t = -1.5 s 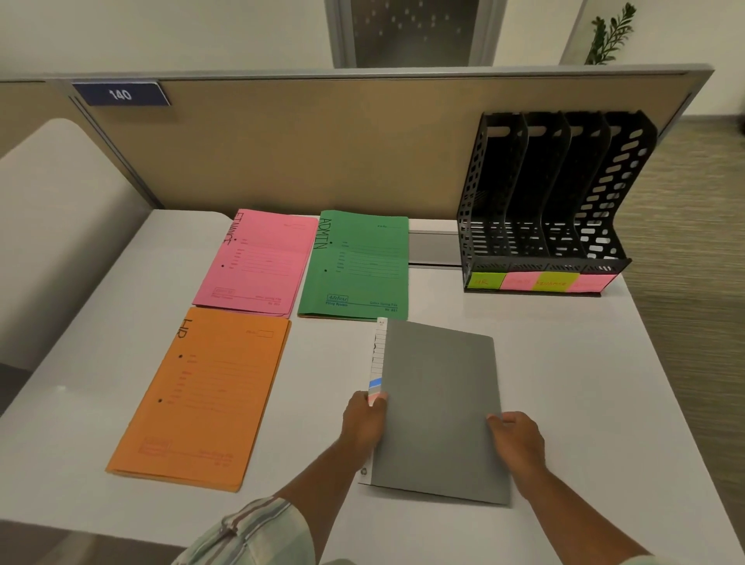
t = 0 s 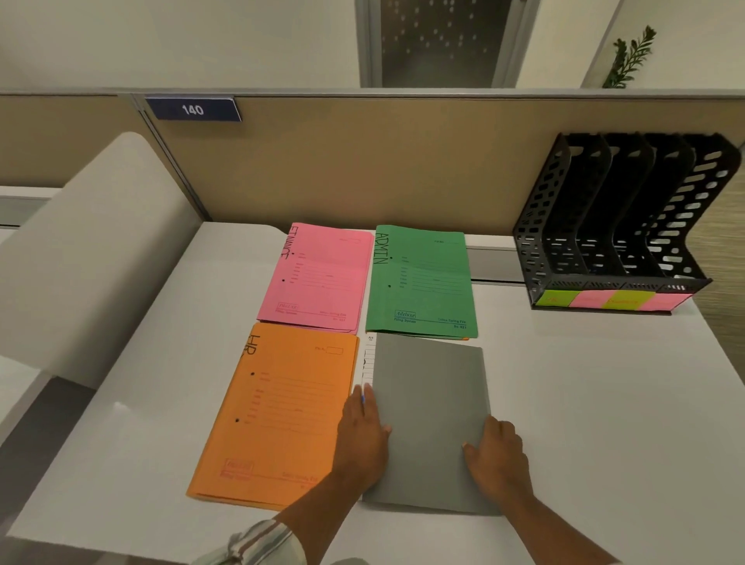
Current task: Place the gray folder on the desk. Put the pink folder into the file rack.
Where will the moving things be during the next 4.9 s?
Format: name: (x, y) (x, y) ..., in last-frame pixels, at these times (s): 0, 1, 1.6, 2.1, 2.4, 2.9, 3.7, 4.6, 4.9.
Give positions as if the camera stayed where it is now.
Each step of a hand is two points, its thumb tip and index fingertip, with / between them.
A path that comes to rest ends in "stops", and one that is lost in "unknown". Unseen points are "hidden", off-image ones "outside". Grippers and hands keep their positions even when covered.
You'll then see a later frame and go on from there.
gray folder: (427, 417) (423, 369) stops
pink FINANCE folder: (319, 276) (319, 276) (321, 273) (317, 267) (315, 242) (389, 183) (660, 184) outside (714, 151)
left hand: (386, 420)/(361, 382) (350, 334)/(328, 302) (289, 292)/(269, 277) (284, 264)/(281, 266) (283, 245)/(282, 242) (360, 231)/(357, 228) (603, 285)/(617, 264) outside/(718, 215) (704, 233)/(695, 229)
right hand: (468, 443)/(487, 426) (361, 333)/(384, 302) (320, 308)/(342, 287) (319, 302)/(340, 286) (314, 267)/(322, 261) (367, 204)/(371, 193) (668, 214)/(691, 176) outside (742, 179)/outside

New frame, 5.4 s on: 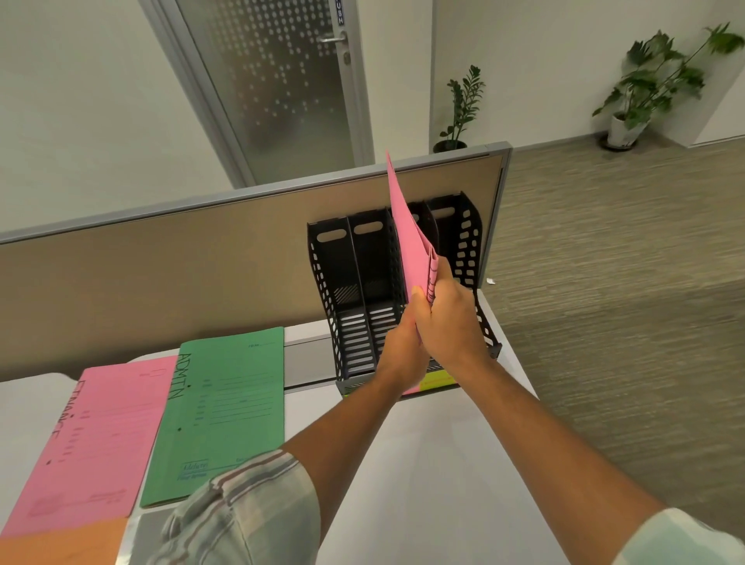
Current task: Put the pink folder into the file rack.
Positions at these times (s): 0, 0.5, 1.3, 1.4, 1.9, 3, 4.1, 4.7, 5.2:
pink FINANCE folder: (414, 250) (411, 277) (416, 280) stops
left hand: (435, 327)/(431, 313) (425, 352)/(422, 330) (309, 449)/(287, 402) (284, 464)/(263, 414) (138, 507)/(121, 459) (27, 470)/(33, 473) outside (203, 499)/(188, 500) (410, 415)/(407, 377)
right hand: (415, 287)/(426, 256) (413, 327)/(423, 303) (325, 449)/(356, 401) (300, 465)/(332, 414) (154, 518)/(184, 457) (90, 518)/(107, 474) outside/(22, 399) (96, 394)/(132, 300) (379, 321)/(404, 192)

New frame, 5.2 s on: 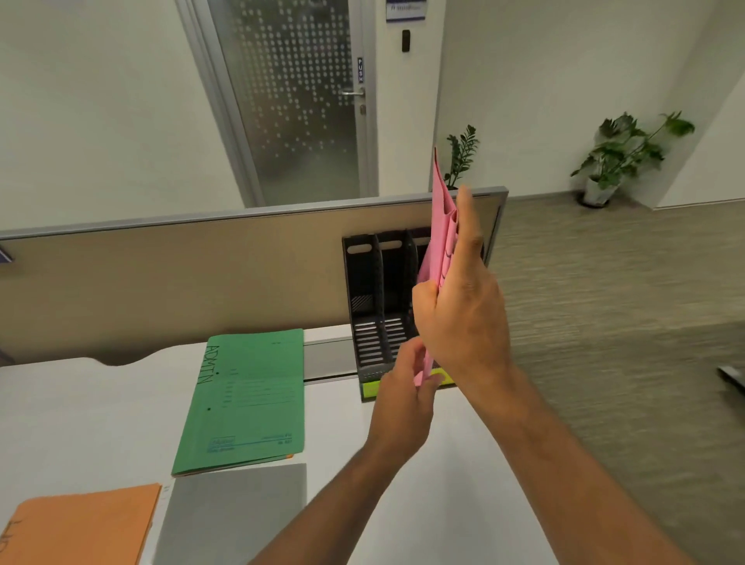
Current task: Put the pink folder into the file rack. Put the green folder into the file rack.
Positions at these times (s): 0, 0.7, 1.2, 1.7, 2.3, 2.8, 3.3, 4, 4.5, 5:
green ADMIN folder: (247, 398) (247, 398) (247, 398) (247, 398) (247, 398) (247, 398) (244, 392) (244, 387) (239, 382) (263, 345)
left hand: (437, 371)/(437, 341) (458, 321)/(453, 311) (441, 340)/(436, 308) (432, 380)/(423, 343) (344, 440)/(334, 401) (239, 463)/(232, 425) (191, 437)/(190, 425) (200, 406)/(207, 395) (205, 409)/(214, 388) (262, 414)/(270, 395)
right hand: (434, 283)/(468, 197) (457, 269)/(471, 236) (449, 301)/(452, 279) (441, 352)/(465, 307) (355, 435)/(380, 395) (255, 473)/(277, 425) (231, 450)/(259, 426) (232, 438)/(251, 436) (226, 408)/(241, 404) (209, 367)/(260, 336)

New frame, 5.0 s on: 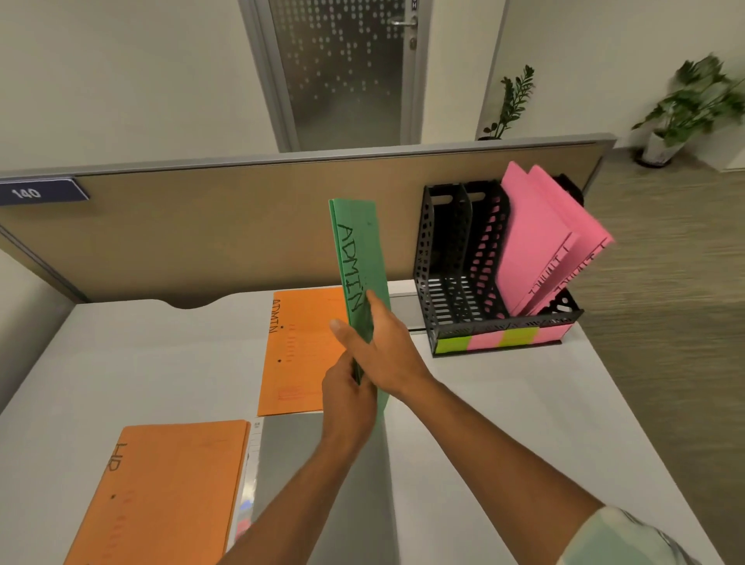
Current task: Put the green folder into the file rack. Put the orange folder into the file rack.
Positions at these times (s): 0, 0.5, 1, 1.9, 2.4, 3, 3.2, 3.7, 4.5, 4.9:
green ADMIN folder: (363, 297) (454, 283) (595, 338) (671, 219) (605, 185) (595, 204) (580, 216) (567, 231) (579, 210) (579, 210)
left hand: (370, 365)/(375, 348) (465, 388)/(484, 391) (585, 465)/(580, 437) (657, 319)/(646, 267) (605, 279)/(595, 260) (579, 288)/(571, 266) (578, 294)/(564, 262) (572, 310)/(552, 270) (480, 365)/(457, 325) (382, 386)/(360, 348)
right hand: (333, 317)/(365, 288) (452, 304)/(467, 269) (633, 338)/(630, 308) outside (673, 190)/(693, 142) (640, 214)/(658, 182) (615, 230)/(630, 198) (584, 260)/(619, 228) (497, 356)/(521, 327) (400, 381)/(425, 348)

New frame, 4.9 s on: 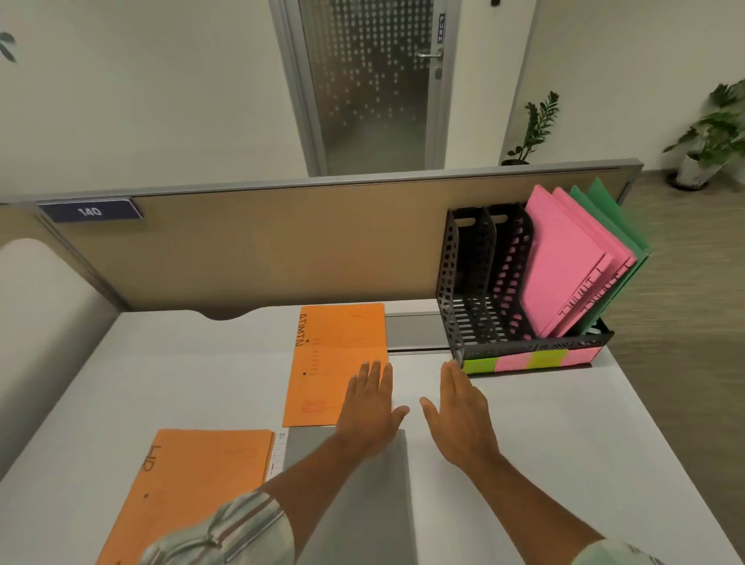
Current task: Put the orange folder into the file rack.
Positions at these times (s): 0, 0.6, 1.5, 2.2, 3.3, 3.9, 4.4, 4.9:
orange ADMIN folder: (338, 361) (338, 361) (336, 342) (457, 371) (731, 281) (705, 220) (646, 216) (611, 245)
left hand: (402, 401)/(382, 363) (317, 396)/(299, 366) (305, 345)/(308, 343) (437, 410)/(442, 391) (741, 398)/(715, 343) (715, 328)/(679, 278) (635, 300)/(617, 279) (601, 328)/(599, 326)
right hand: (420, 397)/(445, 366) (335, 405)/(355, 372) (313, 360)/(328, 354) (432, 335)/(457, 313) outside outside (679, 227)/(710, 206) (620, 268)/(623, 250)

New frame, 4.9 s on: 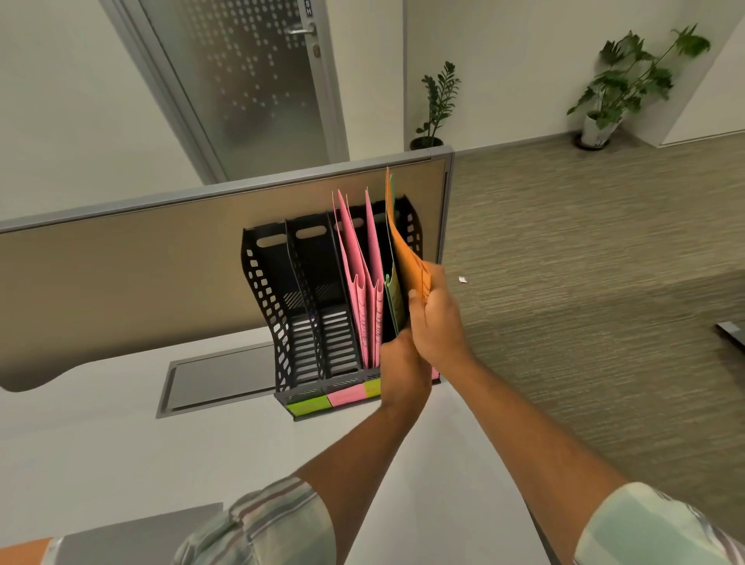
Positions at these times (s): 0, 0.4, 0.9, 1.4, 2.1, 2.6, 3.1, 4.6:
orange ADMIN folder: (409, 259) (400, 259) (408, 277) stops
orange HR folder: (26, 553) (26, 553) (26, 553) (26, 553) (26, 553) (26, 553) outside (95, 363)
left hand: (419, 353)/(419, 349) (403, 348)/(407, 331) (380, 396)/(372, 362) (296, 491)/(278, 434) outside/(81, 559) outside outside outside
right hand: (413, 288)/(413, 267) (401, 311)/(406, 292) (394, 360)/(408, 335) (303, 464)/(335, 415) outside/(141, 546) outside outside outside

